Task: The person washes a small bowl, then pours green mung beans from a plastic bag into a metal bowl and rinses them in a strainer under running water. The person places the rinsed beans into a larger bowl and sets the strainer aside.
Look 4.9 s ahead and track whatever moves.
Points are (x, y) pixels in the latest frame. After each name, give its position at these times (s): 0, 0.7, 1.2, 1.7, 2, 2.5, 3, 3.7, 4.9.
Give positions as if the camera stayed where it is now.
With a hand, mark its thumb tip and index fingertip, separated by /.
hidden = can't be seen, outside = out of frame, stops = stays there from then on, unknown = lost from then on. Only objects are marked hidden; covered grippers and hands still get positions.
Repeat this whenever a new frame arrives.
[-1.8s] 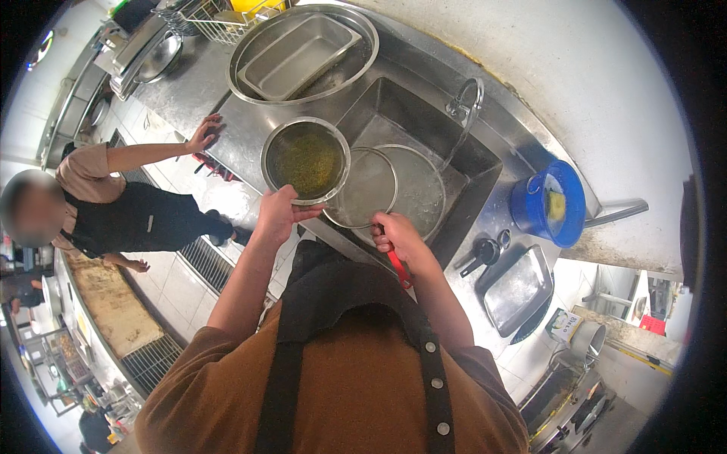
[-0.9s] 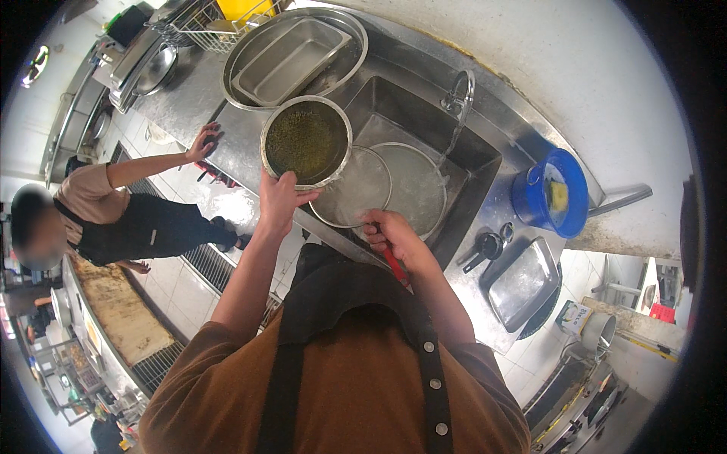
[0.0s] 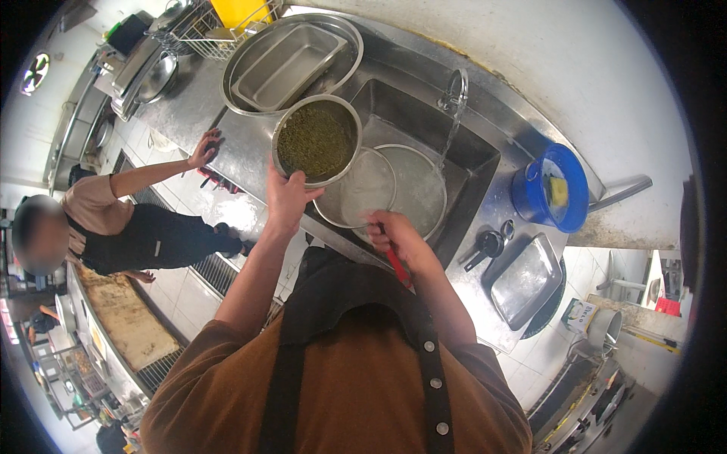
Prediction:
small metal bowl of mung beans: (317, 141) (402, 157) (456, 161) (442, 160) (442, 153) (445, 155) (439, 156) (436, 171) (263, 162)
mesh strainer with red handle: (356, 187) (466, 228) (491, 273) (482, 293) (477, 301) (522, 292) (523, 283) stops
left hand: (302, 175)/(294, 152) (385, 176)/(390, 168) (429, 174)/(435, 170) (416, 177)/(424, 175) (417, 174)/(426, 174) (418, 175)/(427, 176) (413, 175)/(422, 178) (403, 186)/(411, 187) (295, 176)/(291, 152)
right hand: (372, 217)/(364, 218) (460, 270)/(464, 261) (468, 310)/(476, 299) (451, 324)/(460, 315) (444, 328)/(453, 321) (491, 323)/(510, 319) (493, 319)/(516, 318) (454, 249)/(456, 239) (302, 172)/(301, 182)

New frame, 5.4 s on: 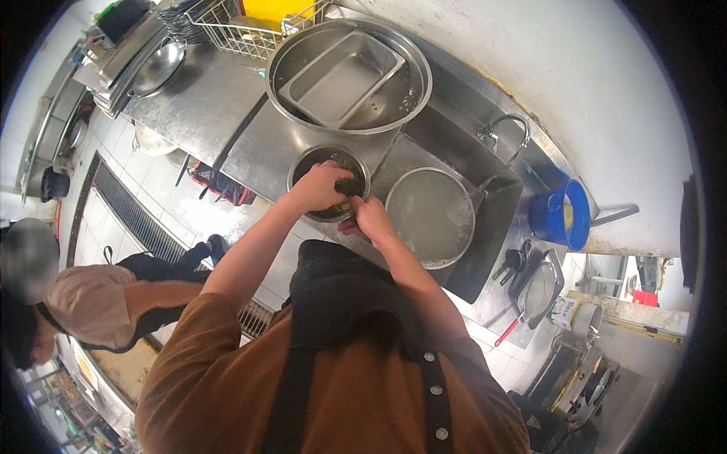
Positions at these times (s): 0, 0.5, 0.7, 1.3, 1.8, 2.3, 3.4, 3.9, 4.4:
small metal bowl of mung beans: (328, 183) (339, 186) (339, 186) (339, 186) (339, 186) (317, 199) (348, 242) (354, 226) (365, 215)
left hand: (341, 196)/(348, 176) (327, 173)/(327, 157) (367, 156)/(364, 145) (490, 166)/(485, 162) (396, 229)/(390, 230) (315, 194)/(300, 198) (332, 251)/(318, 236) (327, 240)/(298, 221) (328, 234)/(294, 212)
right hand: (352, 198)/(349, 201) (420, 185)/(412, 186) (467, 173)/(460, 172) (489, 165)/(477, 157) (495, 147)/(488, 144) (486, 119)/(486, 124) (415, 201)/(409, 192) (423, 205)/(419, 197) (434, 202)/(431, 194)

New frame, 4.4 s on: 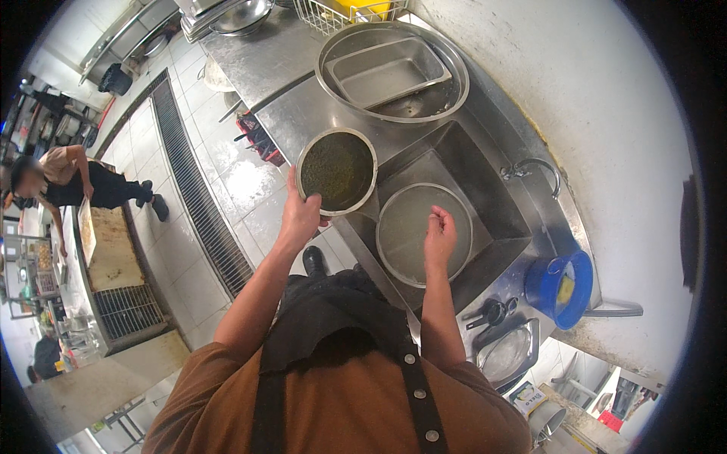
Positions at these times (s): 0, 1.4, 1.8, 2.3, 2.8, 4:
small metal bowl of mung beans: (336, 171) (331, 192) (333, 187) (340, 203) (342, 224) (286, 186)
left hand: (314, 196)/(295, 167) (309, 205)/(281, 177) (309, 202)/(281, 173) (337, 218)/(328, 205) (339, 233)/(345, 228) (303, 209)/(313, 214)
right hand: (432, 217)/(433, 209) (425, 221)/(426, 213) (425, 218)/(425, 210) (418, 209)/(413, 204) (395, 202)/(394, 207) (349, 182)/(357, 191)

